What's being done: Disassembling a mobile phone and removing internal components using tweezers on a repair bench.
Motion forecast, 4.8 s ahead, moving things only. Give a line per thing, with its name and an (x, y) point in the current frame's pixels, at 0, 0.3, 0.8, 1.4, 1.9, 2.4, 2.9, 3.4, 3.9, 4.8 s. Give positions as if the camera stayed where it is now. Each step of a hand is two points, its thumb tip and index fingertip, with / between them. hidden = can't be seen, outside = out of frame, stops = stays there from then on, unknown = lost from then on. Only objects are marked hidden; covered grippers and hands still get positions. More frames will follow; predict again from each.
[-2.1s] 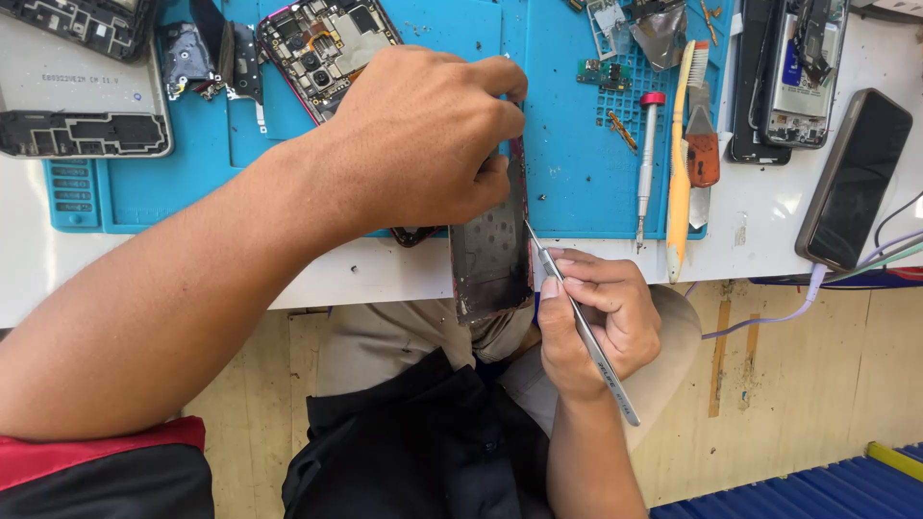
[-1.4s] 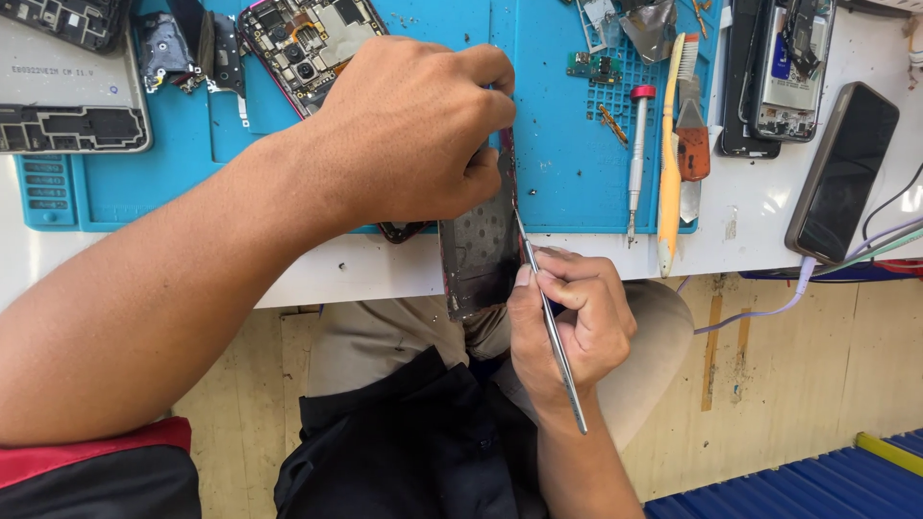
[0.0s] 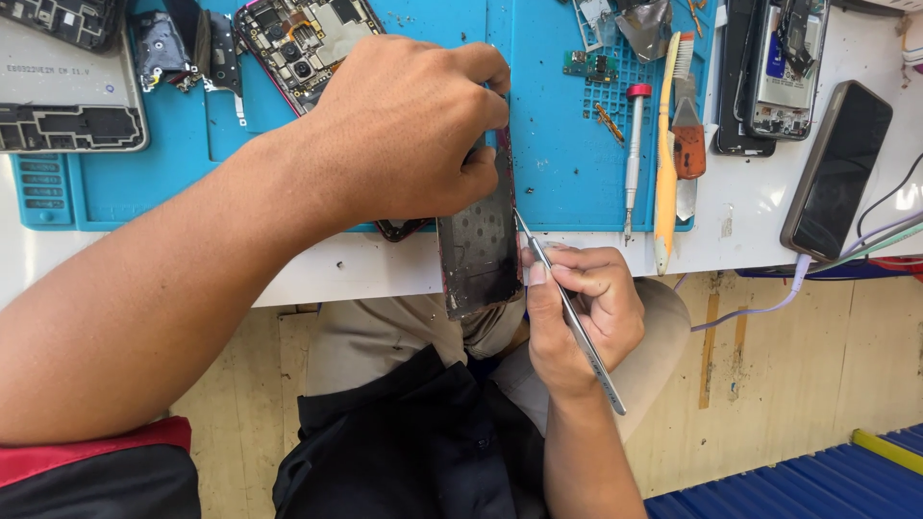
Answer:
metal tweezers: (568, 311) (560, 303) (562, 301) (551, 293) (559, 299) (559, 295) (565, 286) (560, 272) (561, 265) (555, 262)
right hand: (539, 264)/(555, 277) (531, 256)/(547, 276) (532, 256)/(549, 273) (525, 244)/(537, 257) (530, 254)/(546, 272) (533, 251)/(547, 267) (529, 238)/(545, 245) (527, 221)/(544, 242) (530, 213)/(545, 235) (526, 206)/(534, 221)

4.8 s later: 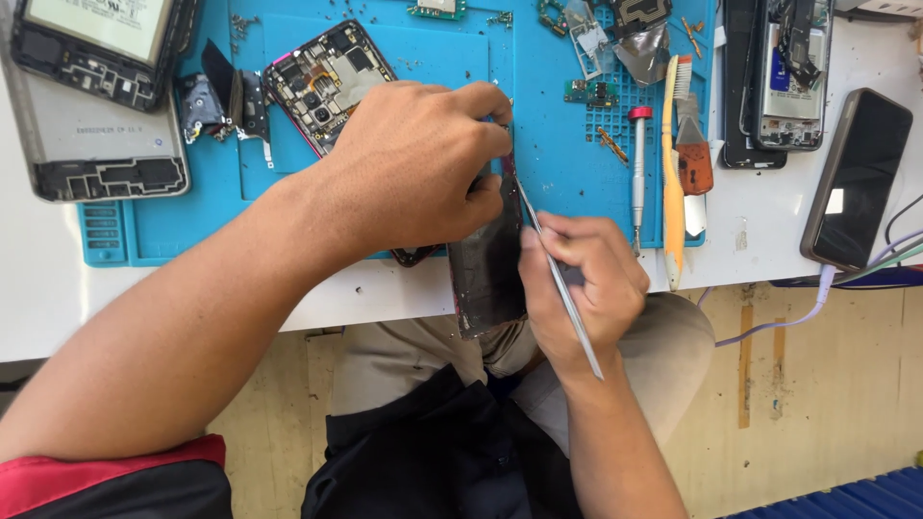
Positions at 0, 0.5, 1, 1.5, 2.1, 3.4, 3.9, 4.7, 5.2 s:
metal tweezers: (560, 281) (570, 292) (551, 267) (573, 288) (569, 290) (564, 285) (558, 280) (567, 301) (564, 292)
right hand: (529, 229)/(538, 243) (540, 243)/(552, 260) (529, 219)/(537, 242) (542, 253)/(566, 242) (536, 241)/(555, 230) (535, 237)/(543, 247) (529, 234)/(537, 242) (540, 255)/(550, 268) (541, 245)/(550, 254)

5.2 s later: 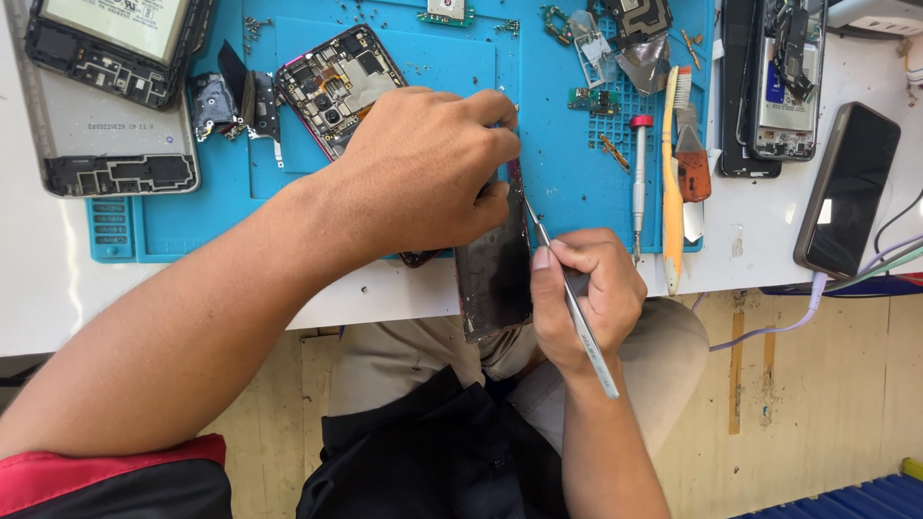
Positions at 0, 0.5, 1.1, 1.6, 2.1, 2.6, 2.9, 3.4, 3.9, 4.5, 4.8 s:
metal tweezers: (568, 294) (574, 301) (567, 289) (573, 309) (570, 291) (577, 261) (578, 247) (573, 245) (589, 259) (599, 255) (607, 259)
black phone back cover with magenta edge: (492, 235) (492, 233) (492, 233) (500, 242) (498, 239) (496, 237) (496, 237) (498, 237) (498, 239) (525, 234) (537, 237)
left hand: (489, 179)/(481, 172) (489, 178)/(484, 173) (491, 176)/(482, 171) (509, 209)/(504, 183) (511, 226)/(533, 129) (509, 226)/(531, 134) (509, 225)/(530, 137) (509, 225)/(526, 138) (510, 226)/(533, 131) (531, 254)/(572, 148) (535, 278)/(606, 157)
right hand: (547, 248)/(555, 258) (548, 251)/(557, 260) (541, 240)/(548, 248) (551, 259)/(561, 267) (543, 240)/(554, 250) (550, 209)/(556, 220) (549, 197)/(555, 209) (547, 195)/(552, 203) (555, 203)/(556, 221) (570, 203)/(570, 216) (581, 203)/(579, 218)

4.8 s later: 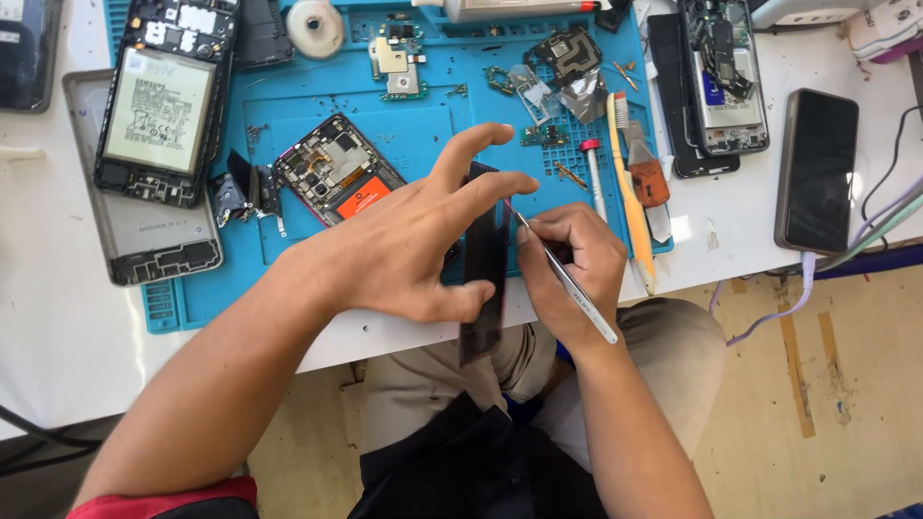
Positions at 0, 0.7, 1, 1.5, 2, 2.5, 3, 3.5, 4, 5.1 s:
metal tweezers: (560, 271) (602, 275) (599, 286) (620, 286) (614, 285) (605, 285) (603, 273) (581, 276) (590, 280) (580, 330)
black phone back cover with magenta edge: (485, 261) (468, 260) (457, 264) (493, 261) (500, 239) (481, 204) (458, 165) (430, 148) (448, 161) (444, 193)
left hand: (488, 295)/(531, 187) (485, 253)/(532, 150) (486, 249)/(524, 222) (441, 240)/(541, 164) (516, 295)/(515, 74) (516, 277)/(491, 98) (463, 202)/(464, 67) (434, 160)/(423, 52) (446, 163)/(438, 64) (431, 161)/(421, 96)
right hand: (527, 227)/(531, 239) (582, 225)/(572, 212) (567, 233)/(547, 247) (593, 224)/(565, 251) (593, 224)/(553, 237) (580, 230)/(556, 256) (586, 239)/(589, 235) (556, 244)/(557, 237) (577, 256)/(572, 239) (546, 297)/(554, 297)

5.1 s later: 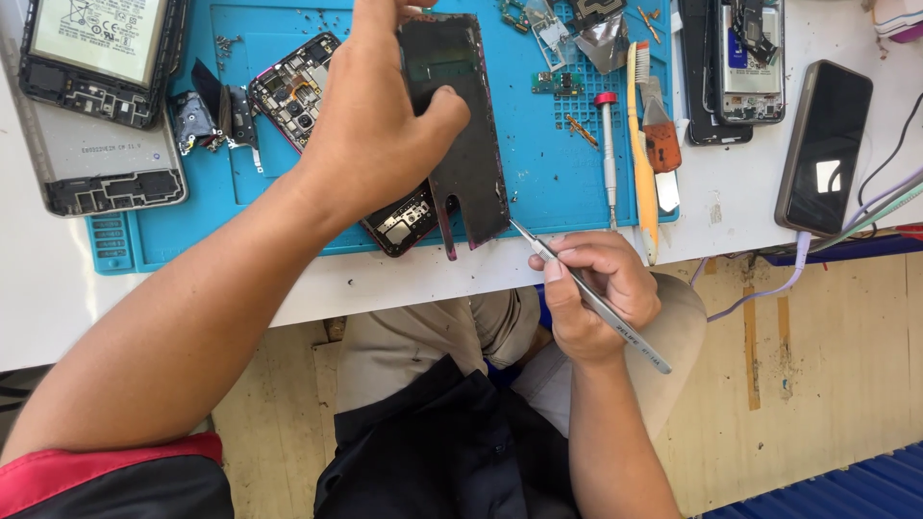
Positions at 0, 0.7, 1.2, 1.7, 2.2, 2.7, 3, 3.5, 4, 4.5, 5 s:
metal tweezers: (588, 296) (574, 302) (567, 304) (562, 298) (576, 303) (579, 299) (572, 299) (569, 286) (576, 293) (562, 302) (547, 281)
left hand: (442, 93)/(437, 8) (458, 100)/(453, 9) (470, 132)/(421, 40) (471, 137)/(413, 46) (470, 138)/(406, 53) (470, 131)/(415, 18) (471, 135)/(410, 45) (469, 138)/(407, 62) (472, 136)/(405, 56) (472, 137)/(415, 39) (474, 134)/(419, 18)
right hand: (555, 258)/(562, 259) (544, 255)/(554, 268) (537, 258)/(547, 272) (529, 256)/(543, 265) (540, 262)/(548, 265) (540, 262)/(549, 263) (537, 257)/(545, 263) (535, 247)/(543, 250) (542, 254)/(550, 261) (530, 254)/(540, 266) (519, 239)/(532, 248)

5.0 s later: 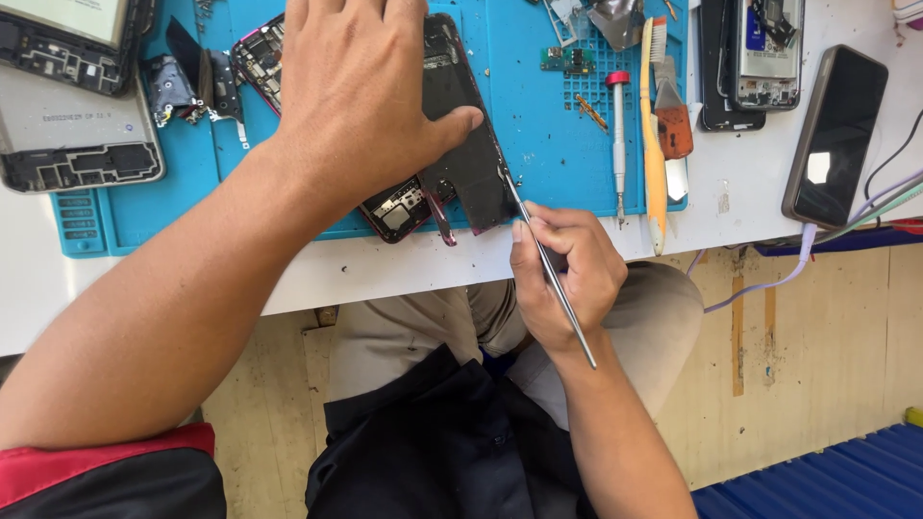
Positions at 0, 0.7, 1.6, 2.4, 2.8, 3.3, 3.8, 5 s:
metal tweezers: (549, 270) (578, 289) (573, 279) (565, 276) (555, 272) (588, 289) (575, 286) (538, 269)
left hand: (474, 110)/outside (474, 115)/(409, 6) (474, 117)/(400, 32) (474, 114)/(401, 24) (475, 114)/(397, 32) (477, 114)/(395, 33) (475, 113)/(399, 21) (474, 110)/(402, 15)
right hand: (521, 225)/(534, 235) (542, 241)/(553, 251) (542, 236)/(549, 237) (531, 230)/(541, 239) (524, 225)/(537, 228) (560, 242)/(566, 247) (541, 234)/(550, 246) (516, 206)/(527, 221)

